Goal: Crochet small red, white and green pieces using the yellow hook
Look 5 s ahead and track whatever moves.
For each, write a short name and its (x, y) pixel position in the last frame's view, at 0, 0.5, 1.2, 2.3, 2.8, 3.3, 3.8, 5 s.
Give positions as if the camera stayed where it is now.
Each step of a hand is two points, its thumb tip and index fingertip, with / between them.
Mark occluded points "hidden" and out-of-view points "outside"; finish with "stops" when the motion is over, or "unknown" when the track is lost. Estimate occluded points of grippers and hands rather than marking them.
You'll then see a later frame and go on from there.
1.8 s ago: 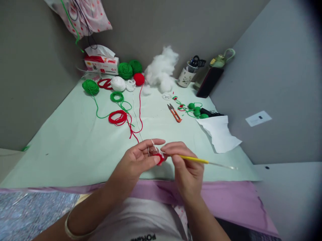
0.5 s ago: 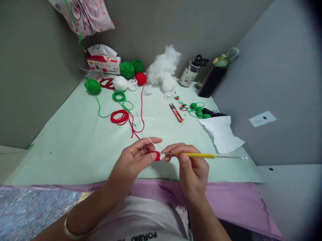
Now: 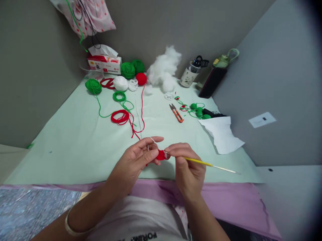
yellow crochet hook: (198, 161) (198, 159) (199, 176) (174, 190) (202, 155) (176, 184) (188, 156) (197, 179)
left hand: (162, 146)/(164, 140) (163, 143)/(172, 143) (155, 148)/(163, 144) (165, 154)/(165, 139) (159, 152)/(163, 143) (165, 151)/(164, 138) (165, 155)/(164, 140) (162, 155)/(163, 142)
right hand: (176, 155)/(169, 156) (180, 155)/(172, 157) (173, 166)/(164, 163) (164, 166)/(158, 160) (186, 153)/(179, 155) (163, 161)/(158, 154) (170, 151)/(166, 150) (173, 165)/(164, 162)

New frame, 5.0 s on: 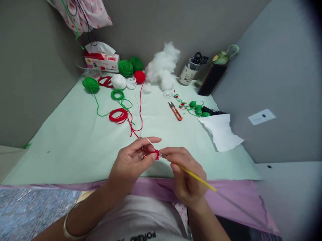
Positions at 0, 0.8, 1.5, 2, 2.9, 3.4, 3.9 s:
yellow crochet hook: (195, 177) (196, 174) (190, 160) (188, 156) (165, 142) (115, 118) (101, 119)
small red and white crochet piece: (157, 155) (158, 155) (162, 155) (159, 156) (140, 139) (127, 121) (114, 103)
orange thread snips: (176, 111) (176, 111) (176, 111) (176, 111) (176, 111) (176, 106) (159, 103)
left hand: (160, 154)/(161, 141) (160, 153)/(158, 138) (164, 151)/(162, 137) (162, 152)/(162, 140) (148, 130)/(140, 132) (120, 94)/(115, 105) (118, 89)/(110, 104)
right hand: (171, 164)/(162, 160) (174, 163)/(164, 160) (166, 154)/(160, 150) (173, 150)/(167, 150) (143, 147)/(141, 136) (176, 111)/(175, 109) (161, 102)/(147, 116)

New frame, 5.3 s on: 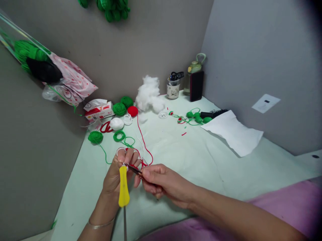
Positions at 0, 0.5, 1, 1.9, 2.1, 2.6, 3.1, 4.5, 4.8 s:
yellow crochet hook: (124, 187) (124, 193) (148, 168) (190, 198) (195, 191) (207, 194) (213, 202) (197, 202) (195, 197)
small red and white crochet piece: (126, 166) (127, 169) (138, 165) (164, 194) (171, 191) (181, 194) (184, 197) (176, 200) (176, 199)
orange thread snips: (139, 174) (141, 174) (178, 145) (186, 138) stops
left hand: (122, 160)/(121, 164) (126, 164)/(123, 167) (140, 158)/(136, 158) (170, 194)/(163, 175) (171, 193)/(167, 175) (183, 194)/(178, 174) (185, 194)/(181, 174) (177, 195)/(175, 181) (177, 192)/(176, 184)
right hand: (140, 168)/(138, 191) (142, 171)/(140, 188) (178, 150)/(175, 141) (167, 196)/(168, 193) (174, 192)/(176, 187) (184, 192)/(186, 188) (187, 199)/(188, 195) (174, 200)/(176, 194) (175, 195)/(177, 191)

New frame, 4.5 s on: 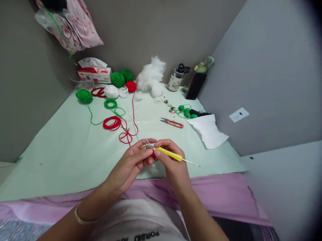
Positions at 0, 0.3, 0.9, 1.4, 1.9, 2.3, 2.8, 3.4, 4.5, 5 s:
yellow crochet hook: (170, 154) (169, 152) (167, 153) (172, 154) (175, 155) (178, 157) (187, 151) (182, 153) (183, 159) (182, 156)
small red and white crochet piece: (153, 153) (154, 153) (152, 154) (155, 155) (158, 157) (160, 157) (161, 155) (156, 159) (155, 158) (153, 157)
left hand: (155, 149)/(156, 142) (156, 148)/(157, 144) (153, 149)/(153, 145) (158, 149)/(156, 146) (159, 151)/(159, 147) (162, 151)/(160, 147) (164, 150)/(161, 141) (158, 158)/(154, 140) (158, 154)/(156, 142) (155, 152)/(155, 141)
right hand: (153, 150)/(155, 148) (154, 149)/(156, 147) (151, 149)/(153, 147) (156, 150)/(156, 149) (158, 152)/(158, 151) (160, 154)/(161, 150) (174, 149)/(166, 149) (168, 151)/(163, 151) (166, 155)/(159, 155) (167, 153)/(161, 153)

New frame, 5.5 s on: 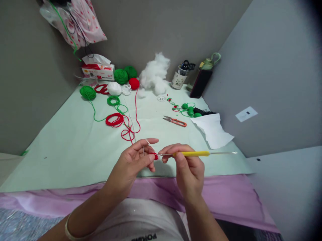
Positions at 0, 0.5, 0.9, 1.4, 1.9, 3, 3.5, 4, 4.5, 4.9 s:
yellow crochet hook: (193, 154) (196, 163) (169, 183) (188, 148) (197, 172) (172, 182) (191, 150) (178, 188) (184, 166) (185, 157)
right hand: (176, 152)/(166, 154) (173, 156)/(164, 154) (161, 160)/(154, 153) (174, 148)/(166, 151) (175, 161)/(167, 157) (162, 160)/(156, 153) (176, 149)/(168, 150) (163, 165)/(154, 159) (164, 158)/(157, 153) (171, 151)/(163, 151)

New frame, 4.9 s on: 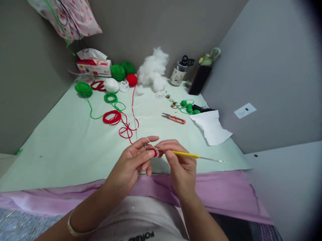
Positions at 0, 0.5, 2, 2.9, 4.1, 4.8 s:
yellow crochet hook: (184, 154) (181, 176) (185, 145) (187, 154) (166, 186) (193, 160)
right hand: (169, 148)/(162, 148) (163, 161)/(153, 154) (173, 145)/(167, 148) (169, 149)/(163, 150) (157, 166)/(153, 157) (171, 153)/(165, 150)

